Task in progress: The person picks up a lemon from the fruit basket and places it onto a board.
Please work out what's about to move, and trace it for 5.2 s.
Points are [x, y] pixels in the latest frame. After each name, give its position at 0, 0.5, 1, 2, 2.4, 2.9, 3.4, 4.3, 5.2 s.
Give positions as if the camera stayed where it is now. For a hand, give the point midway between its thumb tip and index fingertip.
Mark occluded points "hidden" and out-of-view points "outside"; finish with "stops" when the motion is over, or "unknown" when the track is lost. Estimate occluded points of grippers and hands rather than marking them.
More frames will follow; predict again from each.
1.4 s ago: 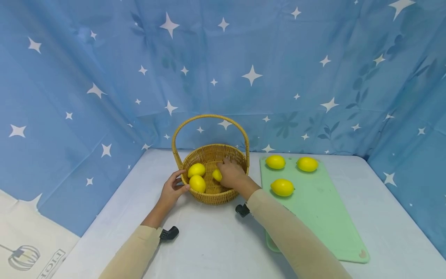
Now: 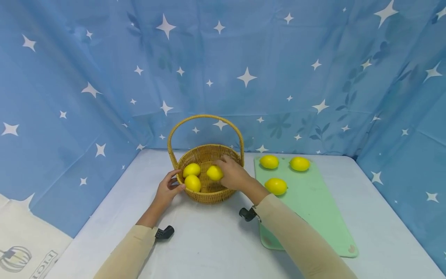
yellow lemon: [215, 173] [221, 172] [229, 171] [253, 173] [262, 174] [275, 174] [290, 177] [302, 183] [307, 186]
right hand: [220, 172] [223, 172] [231, 171] [256, 173] [266, 174] [279, 175] [294, 177] [307, 183] [311, 187]

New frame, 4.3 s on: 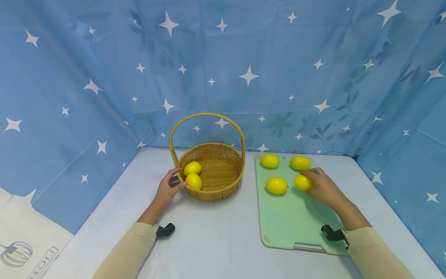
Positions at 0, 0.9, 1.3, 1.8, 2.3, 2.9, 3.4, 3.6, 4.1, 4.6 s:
right hand: [307, 182] [312, 186] [312, 186] [312, 187] [310, 186] [295, 180] [271, 176] [263, 176] [243, 175] [227, 177]

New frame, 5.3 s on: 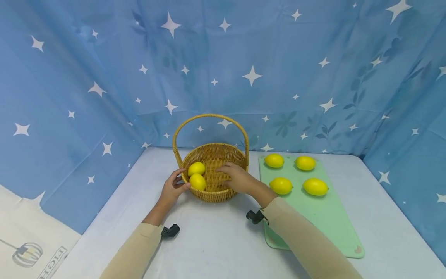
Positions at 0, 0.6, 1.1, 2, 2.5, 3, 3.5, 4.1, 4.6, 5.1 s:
yellow lemon: [197, 182] [197, 182] [198, 182] [202, 182] [197, 181] [198, 183] [203, 182] [207, 181] [214, 177] [221, 176]
right hand: [221, 178] [210, 179] [202, 184] [206, 187] [205, 188] [198, 185] [204, 181] [211, 180] [218, 177] [225, 177]

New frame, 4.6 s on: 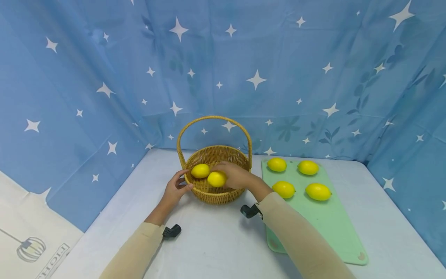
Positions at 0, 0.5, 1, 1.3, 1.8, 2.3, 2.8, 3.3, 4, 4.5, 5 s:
yellow lemon: [217, 179] [224, 178] [234, 179] [242, 181] [258, 190] [271, 200] [279, 212] [286, 218] stops
right hand: [221, 179] [227, 179] [238, 179] [247, 182] [262, 192] [275, 201] [285, 212] [291, 218] stops

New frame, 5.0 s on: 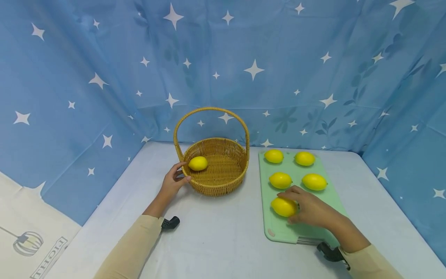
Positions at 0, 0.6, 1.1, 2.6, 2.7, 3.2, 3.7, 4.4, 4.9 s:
right hand: [287, 210] [285, 215] [283, 214] [224, 178] [223, 176] [217, 173] [212, 170] [204, 167] [202, 169]

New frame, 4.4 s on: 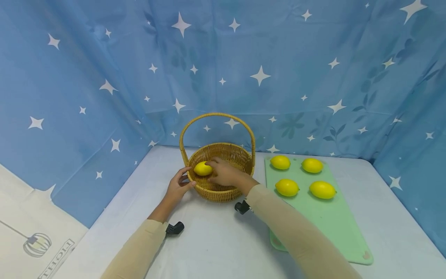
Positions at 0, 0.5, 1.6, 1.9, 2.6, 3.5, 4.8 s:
yellow lemon: [203, 169] [202, 169] [207, 177] [209, 177] [216, 177] [232, 173] [261, 178]
right hand: [209, 173] [207, 174] [208, 176] [209, 174] [216, 175] [234, 174] [262, 179]

